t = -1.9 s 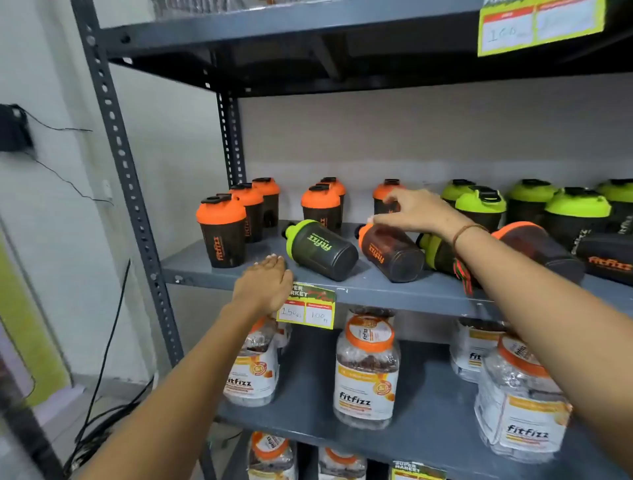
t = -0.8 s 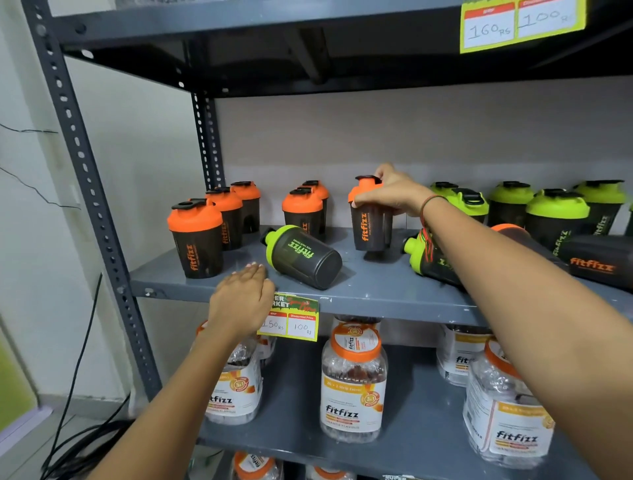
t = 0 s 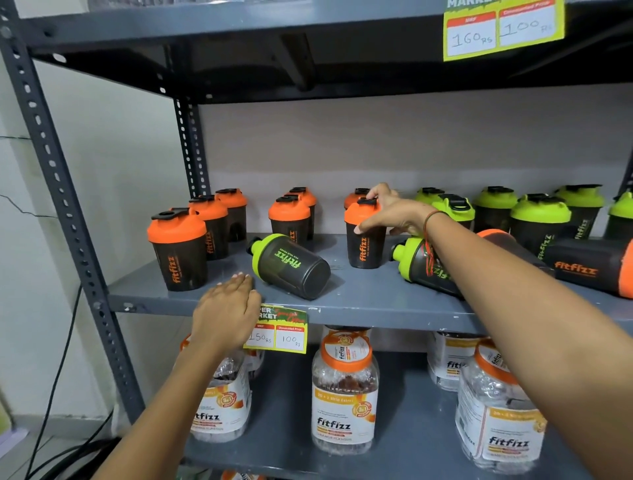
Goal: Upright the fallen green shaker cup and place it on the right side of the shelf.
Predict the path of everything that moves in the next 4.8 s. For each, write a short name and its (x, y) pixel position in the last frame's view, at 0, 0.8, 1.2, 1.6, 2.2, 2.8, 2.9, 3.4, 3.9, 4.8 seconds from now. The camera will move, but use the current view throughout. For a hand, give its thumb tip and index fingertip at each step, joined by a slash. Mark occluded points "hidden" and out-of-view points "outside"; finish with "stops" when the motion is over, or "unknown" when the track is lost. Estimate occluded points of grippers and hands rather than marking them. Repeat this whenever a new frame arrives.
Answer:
black shaker cup with green lid: (291, 266) (290, 267) (291, 265) (340, 217) (617, 234) (598, 266) (599, 266) (617, 268) stops
left hand: (254, 291)/(248, 276) (252, 291)/(248, 277) (252, 290)/(247, 277) (252, 290)/(250, 288) (254, 292)/(247, 287) (255, 290)/(247, 285) (254, 290)/(247, 285) (254, 291)/(249, 290) stops
right hand: (355, 231)/(365, 200) (262, 256)/(303, 258) (266, 273)/(292, 264) (320, 227)/(339, 216) (571, 235)/(615, 227) (564, 268)/(606, 250) (564, 269)/(610, 252) (494, 225)/(521, 191) (408, 276)/(435, 251) (404, 260)/(434, 231)

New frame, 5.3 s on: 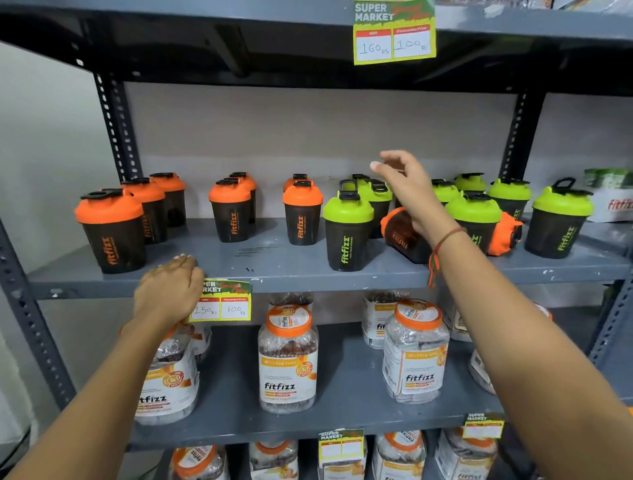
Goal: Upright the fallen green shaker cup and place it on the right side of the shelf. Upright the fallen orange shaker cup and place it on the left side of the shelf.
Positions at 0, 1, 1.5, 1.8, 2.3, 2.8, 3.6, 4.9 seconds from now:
black shaker cup with orange lid: (407, 235) (403, 240) (390, 167) (328, 137) (218, 221) (220, 230) (225, 229) (225, 229)
left hand: (195, 266)/(191, 267) (196, 267)/(193, 271) (193, 268)/(192, 275) (192, 268)/(190, 274) (193, 266)/(191, 273) (194, 267)/(192, 266) (245, 272)/(249, 259) (312, 262)/(297, 256)
right hand: (372, 164)/(377, 157) (378, 245)/(395, 218) (365, 157)/(397, 128) (309, 118)/(347, 91) (193, 210)/(210, 178) (194, 228)/(214, 187) (347, 147)/(346, 138) (488, 248)/(490, 215)

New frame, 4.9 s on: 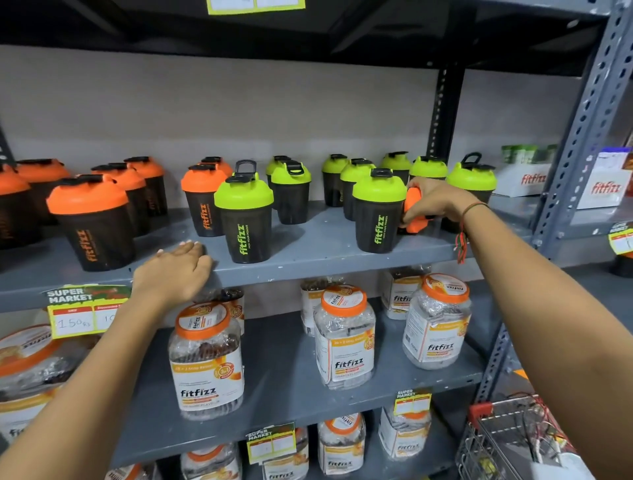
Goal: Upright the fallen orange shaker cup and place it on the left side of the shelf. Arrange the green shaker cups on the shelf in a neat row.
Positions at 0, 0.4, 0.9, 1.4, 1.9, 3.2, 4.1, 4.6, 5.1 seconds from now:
black shaker cup with green lid: (245, 219) (245, 219) (245, 219) (245, 219) (245, 219) (250, 207) (289, 212) (304, 210) (307, 208)
black shaker cup with orange lid: (413, 210) (412, 152) (277, 89) (174, 199) (174, 223) (180, 221) stops
left hand: (209, 256)/(200, 249) (206, 257)/(200, 250) (199, 256)/(195, 258) (162, 269)/(159, 268) (165, 267)/(158, 257) (272, 207)/(210, 182) (323, 227)/(278, 225) (336, 223)/(286, 219) (342, 222)/(281, 212)
right hand: (401, 228)/(405, 194) (411, 168)/(422, 123) (292, 99)/(286, 54) (175, 198)/(151, 159) (176, 220)/(137, 199) (353, 139)/(371, 115) (365, 225)/(394, 206) (368, 223)/(387, 209) (370, 222)/(390, 203)

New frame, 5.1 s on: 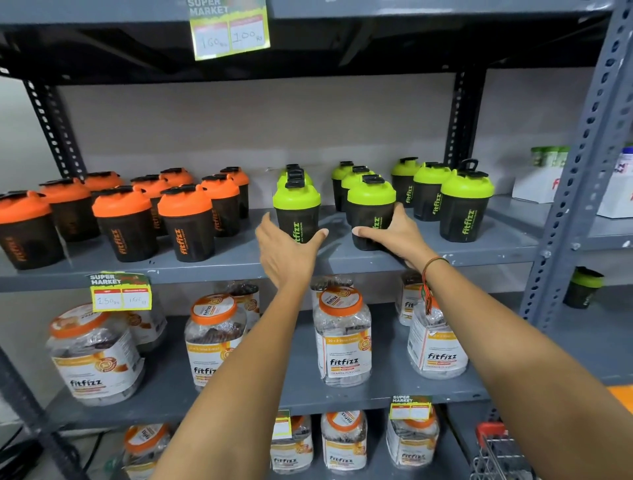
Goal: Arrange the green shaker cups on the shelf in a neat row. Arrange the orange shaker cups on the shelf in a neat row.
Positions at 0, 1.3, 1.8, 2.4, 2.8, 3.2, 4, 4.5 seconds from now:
black shaker cup with orange lid: (126, 224) (126, 224) (126, 224) (126, 224) (126, 224) (127, 221) (119, 224) (92, 225)
black shaker cup with orange lid: (188, 223) (188, 223) (188, 223) (188, 223) (188, 223) (186, 222) (198, 222) (175, 225)
left hand: (323, 227)/(271, 217) (403, 227)/(360, 226) (410, 225)/(353, 214) (254, 156)/(206, 135) (98, 204)/(37, 196) (145, 246)/(120, 237) (143, 247)/(116, 239) (23, 228)/(2, 224)
right hand: (353, 228)/(380, 209) (447, 226)/(476, 217) (447, 220)/(487, 199) (360, 139)/(382, 115) (167, 225)/(210, 183) (161, 248)/(207, 224) (180, 250)/(217, 217) (157, 201)/(182, 177)

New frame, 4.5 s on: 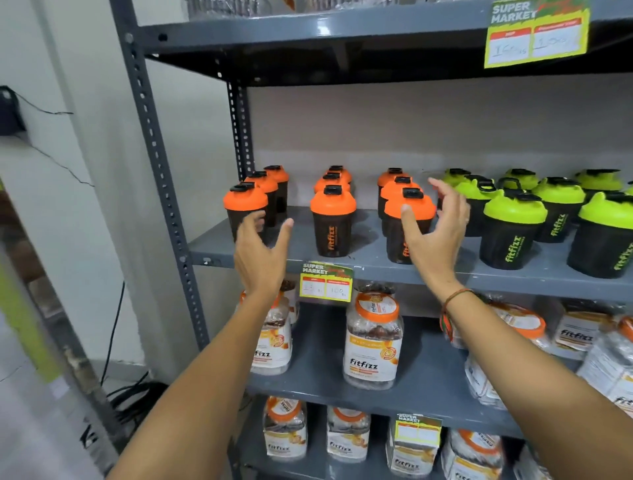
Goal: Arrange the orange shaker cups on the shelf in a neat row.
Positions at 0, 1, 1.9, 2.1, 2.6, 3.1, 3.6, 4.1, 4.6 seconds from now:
left hand: (288, 219)/(263, 213) (262, 235)/(243, 230) (262, 237)/(232, 217) (248, 227)/(218, 215) (302, 246)/(301, 237) stops
right hand: (408, 205)/(432, 183) (303, 240)/(339, 231) (301, 241)/(343, 221) (307, 224)/(349, 211) (347, 177)/(354, 170) (315, 174)/(328, 172) (331, 187)/(325, 174) (332, 186)/(328, 172) (323, 174)/(333, 162)

